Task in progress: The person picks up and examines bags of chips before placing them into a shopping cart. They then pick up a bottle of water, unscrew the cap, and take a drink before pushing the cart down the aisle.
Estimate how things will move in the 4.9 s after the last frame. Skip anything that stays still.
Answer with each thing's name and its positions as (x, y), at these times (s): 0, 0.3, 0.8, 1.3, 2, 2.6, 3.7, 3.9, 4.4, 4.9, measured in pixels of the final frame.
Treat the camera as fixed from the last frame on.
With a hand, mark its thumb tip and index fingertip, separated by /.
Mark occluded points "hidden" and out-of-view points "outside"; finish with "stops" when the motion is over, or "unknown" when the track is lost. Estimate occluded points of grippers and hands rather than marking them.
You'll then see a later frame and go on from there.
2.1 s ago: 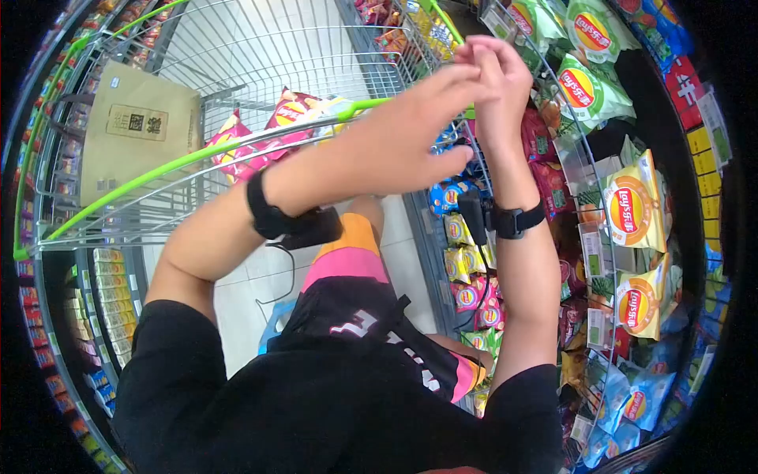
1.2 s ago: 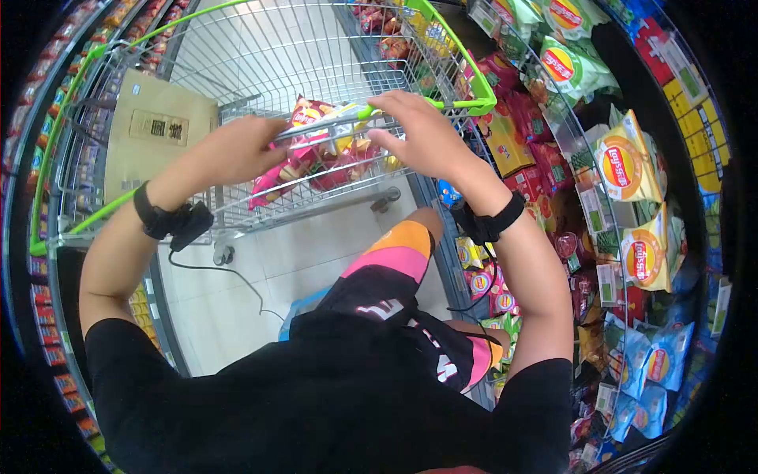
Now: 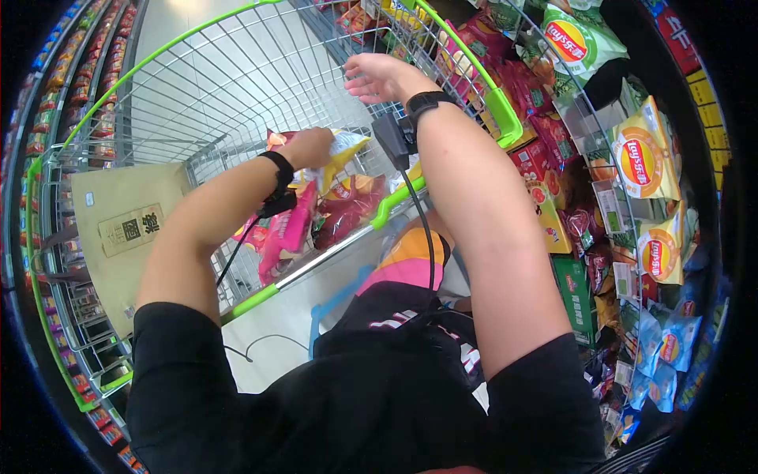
yellow Lay's chip bag: (335, 154) (294, 82) (521, 61) (592, 361) (549, 323) (536, 309) (543, 318) (542, 319) (542, 304) (563, 295)
left hand: (328, 160)/(324, 141) (284, 89)/(276, 78) (340, 30)/outside (567, 366)/(582, 309) (538, 325)/(539, 299) (536, 285)/(536, 265) (515, 323)/(528, 295) (520, 319)/(532, 292) (535, 286)/(537, 271) (536, 307)/(542, 272)
right hand: (343, 67)/(347, 76) (338, 51)/(345, 63) (597, 68)/outside (570, 341)/(574, 307) (528, 337)/(537, 315) (512, 324)/(519, 301) (541, 319)/(544, 306) (537, 319)/(541, 305) (522, 320)/(530, 297) (536, 318)/(553, 299)

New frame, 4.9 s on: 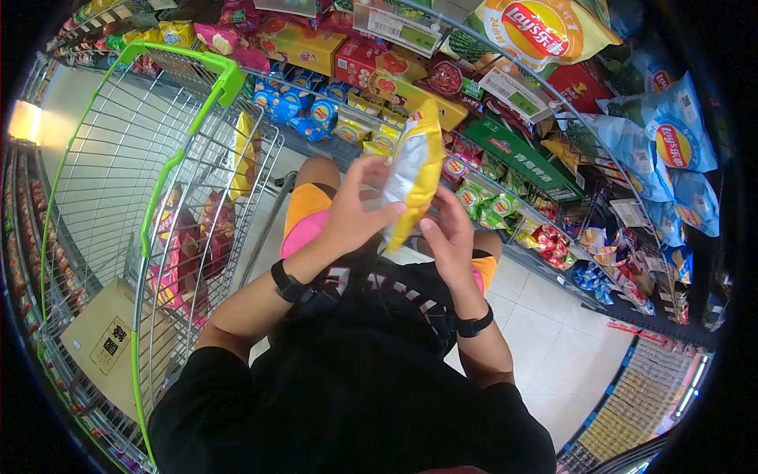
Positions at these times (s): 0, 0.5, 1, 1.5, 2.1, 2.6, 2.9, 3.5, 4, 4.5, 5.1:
yellow Lay's chip bag: (413, 175) (447, 196) (465, 229) (555, 204) (558, 209) (564, 200) stops
pink Lay's chip bag: (171, 265) (171, 265) (171, 265) (171, 265) (171, 265) (171, 265) (171, 265) (176, 278) (116, 233) (177, 148) (442, 218)
left hand: (404, 209)/(388, 164) (423, 214)/(425, 175) (453, 242)/(465, 206) (415, 218)/(428, 204) (392, 228)/(403, 217) (365, 208)/(377, 190) (253, 44)/(287, 19) (173, 246)/(172, 232) (96, 226)/(97, 221) (44, 125)/(67, 87) (459, 187)/(477, 169)
right hand: (417, 221)/(433, 184) (456, 218)/(476, 178) (483, 239)/(488, 217) (573, 227)/(576, 214) (590, 229)/(591, 221) (571, 212)/(576, 199) (496, 176)/(494, 166) (384, 200)/(379, 193) (373, 208)/(370, 201) (414, 202)/(406, 183) (444, 243)/(456, 206)

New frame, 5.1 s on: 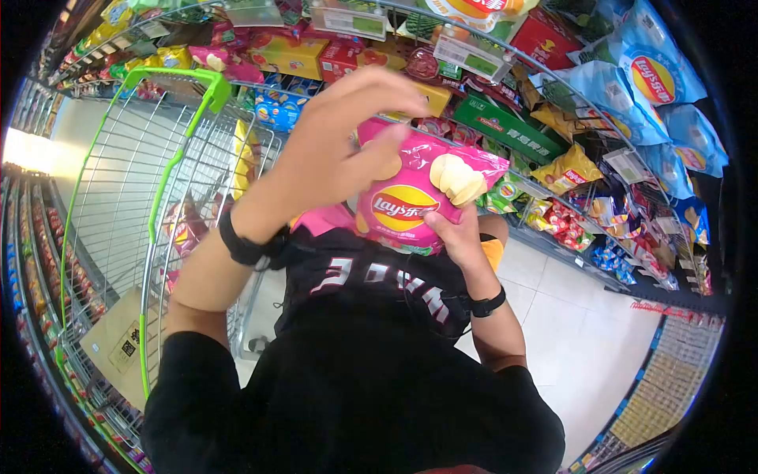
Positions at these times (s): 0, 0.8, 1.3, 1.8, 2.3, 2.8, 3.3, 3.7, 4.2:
pink Lay's chip bag: (420, 190) (357, 200) (372, 191) (380, 186) (372, 166) (363, 200) (369, 200) (364, 202) (374, 177)
left hand: (397, 136)/(410, 117) (346, 202)/(337, 165) (354, 205)/(349, 166) (358, 206)/(352, 172) (364, 209)/(351, 165) (346, 210)/(349, 181) (355, 208)/(347, 164) (353, 200)/(347, 174) (356, 188)/(349, 157)
right hand: (425, 213)/(435, 177) (376, 218)/(385, 181) (400, 196)/(402, 174) (401, 198)/(407, 175) (375, 209)/(395, 165) (395, 205)/(410, 160) (389, 204)/(398, 180) (387, 212)/(397, 174) (389, 201)/(392, 182)

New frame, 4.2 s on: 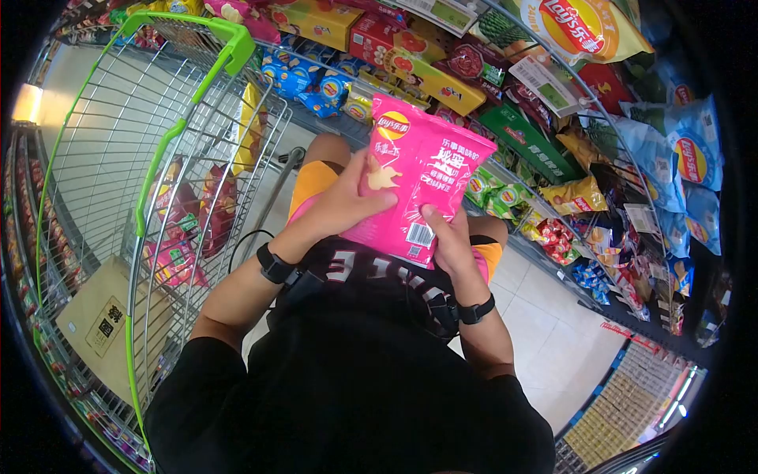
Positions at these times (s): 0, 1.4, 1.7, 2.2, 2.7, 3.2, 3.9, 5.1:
pink Lay's chip bag: (415, 184) (400, 179) (414, 172) (383, 132) (413, 164) (363, 37) (284, 6) (290, 29)
left hand: (392, 192)/(384, 152) (384, 178)/(380, 157) (384, 181)/(373, 138) (388, 175)/(358, 121) (374, 184)/(373, 132) (331, 48)/(318, 16) (298, 50)/(273, 40) (141, 362)/(132, 321)
right hand: (422, 209)/(424, 187) (421, 208)/(416, 189) (421, 206)/(428, 178) (389, 228)/(405, 168) (447, 179)/(455, 148) (390, 68)/(399, 44) (307, 13)/(312, 9) outside

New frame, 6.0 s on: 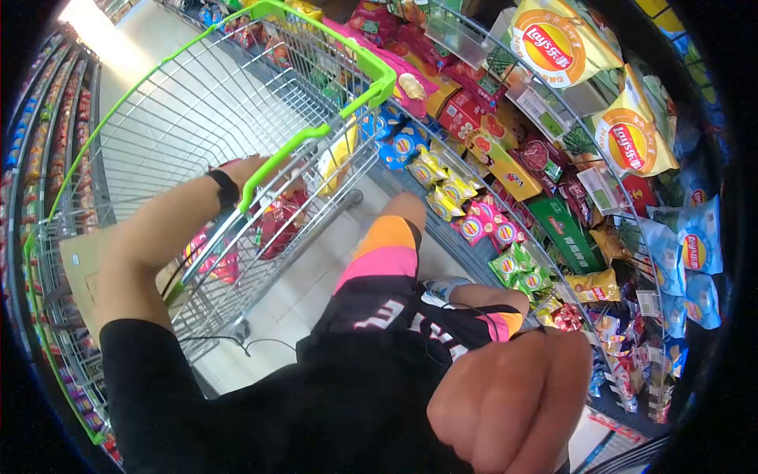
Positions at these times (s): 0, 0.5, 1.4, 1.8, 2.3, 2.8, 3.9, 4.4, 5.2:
dark red Lay's chip bag: (281, 219) (262, 215) (451, 259) (490, 295) (460, 277) (465, 277) (477, 246) (472, 246) (498, 231)
left hand: (295, 190)/(304, 180) (273, 176)/(273, 176) (469, 219)/(485, 208) (511, 275)/(519, 251) (464, 269)/(467, 238) (468, 263)/(472, 245) (473, 247)/(468, 223) (470, 249)/(466, 228) (461, 260)/(475, 227)
right hand: outside (586, 355)/(552, 371) (559, 264)/(515, 243) (521, 317)/(522, 270) (483, 299)/(489, 257) (490, 293)/(492, 257) (499, 271)/(491, 252) (502, 258)/(488, 247) (494, 257)/(503, 239)

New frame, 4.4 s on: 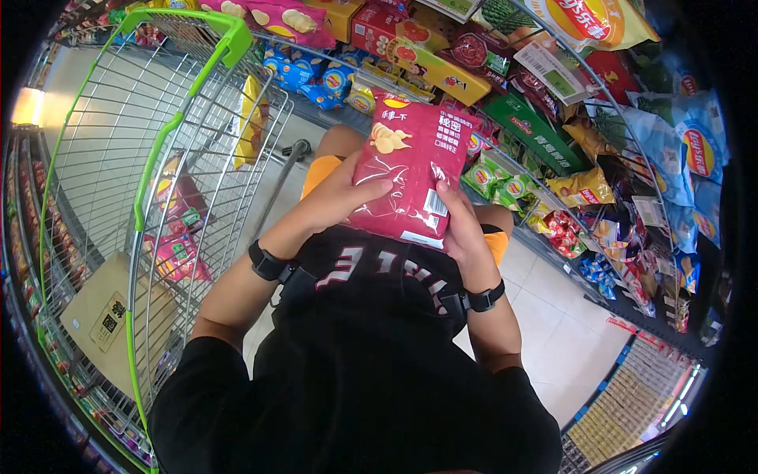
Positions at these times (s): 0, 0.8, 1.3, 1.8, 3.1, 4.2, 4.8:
dark red Lay's chip bag: (409, 172) (437, 147) (404, 145) (490, 88) (459, 94) (438, 38) (438, 38)
left hand: (390, 182)/(389, 155) (384, 197)/(392, 153) (390, 168)/(373, 123) (455, 94)/(451, 41) (426, 71)/(432, 65) (204, 76)/(206, 74) (260, 102)/(261, 91)
right hand: (441, 181)/(426, 170) (431, 182)/(444, 155) (435, 189)/(458, 145) (501, 122)/(512, 102) (501, 124)/(511, 104) (99, 32)/(101, 35) (147, 50)/(148, 47)

